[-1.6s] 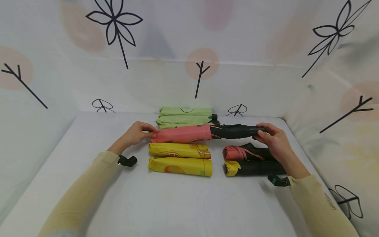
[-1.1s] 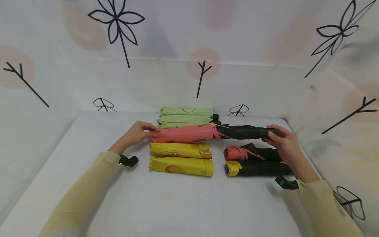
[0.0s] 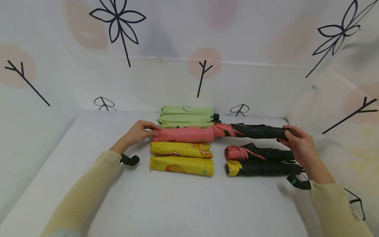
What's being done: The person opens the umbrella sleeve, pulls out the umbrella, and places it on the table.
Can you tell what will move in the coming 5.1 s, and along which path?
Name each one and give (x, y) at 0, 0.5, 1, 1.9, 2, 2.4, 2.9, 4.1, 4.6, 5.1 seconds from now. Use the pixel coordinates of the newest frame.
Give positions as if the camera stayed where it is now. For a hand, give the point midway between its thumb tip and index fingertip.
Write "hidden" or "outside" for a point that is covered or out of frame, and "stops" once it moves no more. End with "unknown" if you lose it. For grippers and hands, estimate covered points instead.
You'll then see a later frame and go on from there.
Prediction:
black and pink folded umbrella: (253, 131) (257, 131) (258, 137) (260, 141) (260, 141) (257, 144) (257, 144) (263, 145) stops
left hand: (165, 132) (165, 132) (166, 132) (166, 133) (166, 133) (166, 133) (167, 133) (169, 118) (180, 119) (181, 125)
right hand: (290, 129) (295, 128) (295, 129) (290, 137) (289, 138) (286, 144) (286, 144) (265, 122) (238, 118) (224, 125)

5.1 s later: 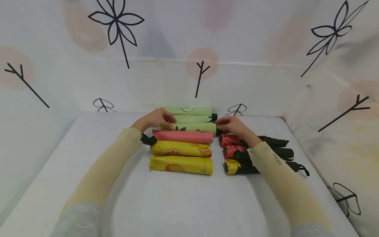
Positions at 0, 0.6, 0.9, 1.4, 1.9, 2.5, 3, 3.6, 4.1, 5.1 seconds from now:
black and yellow folded umbrella: (219, 130) (218, 130) (218, 130) (218, 130) (218, 129) (218, 125) (217, 122) stops
left hand: (180, 125) (179, 127) (179, 127) (179, 127) (179, 127) (177, 126) (175, 126) (173, 126) stops

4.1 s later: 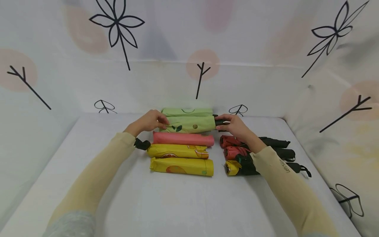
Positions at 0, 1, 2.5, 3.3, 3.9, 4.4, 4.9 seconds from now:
black and yellow folded umbrella: (217, 122) (218, 122) (219, 123) (221, 122) (223, 122) (224, 124) (227, 124)
right hand: (221, 123) (225, 123) (239, 119) (246, 117) (251, 117) (255, 118) (259, 119)

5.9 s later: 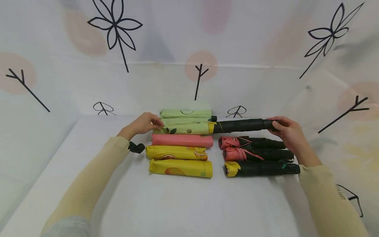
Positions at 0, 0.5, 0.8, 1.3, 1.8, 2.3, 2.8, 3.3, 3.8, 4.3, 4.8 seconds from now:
black and yellow folded umbrella: (242, 126) (247, 127) (249, 128) (250, 129) (251, 133) stops
left hand: (167, 129) (168, 129) (170, 129) (172, 126) (172, 127) (172, 126) (172, 119) (177, 119) (177, 122) stops
right hand: (276, 121) (283, 122) (283, 123) (282, 126) (278, 132) (278, 132) (260, 120) (232, 119) (222, 120) (220, 121) (218, 125)

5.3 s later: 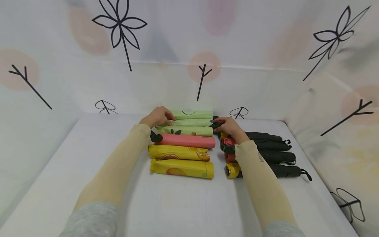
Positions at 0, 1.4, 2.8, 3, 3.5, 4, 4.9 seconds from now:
black and red folded umbrella: (216, 125) (217, 121) (216, 120) (217, 119) (218, 119) (220, 118) (222, 118)
right hand: (219, 126) (225, 120) (231, 116) (233, 115) (235, 114) (240, 113) (244, 111)

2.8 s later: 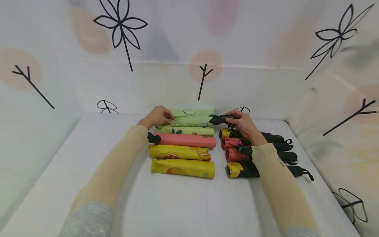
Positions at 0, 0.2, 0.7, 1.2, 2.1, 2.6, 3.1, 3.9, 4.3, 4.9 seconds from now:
black and red folded umbrella: (217, 120) (218, 119) (219, 119) (221, 118) (223, 118) (224, 118) (227, 118) (237, 117) (245, 116) (253, 117)
right hand: (232, 116) (235, 115) (236, 114) (241, 112) (245, 111) (249, 111) (254, 111) (268, 110) (278, 110) (290, 113)

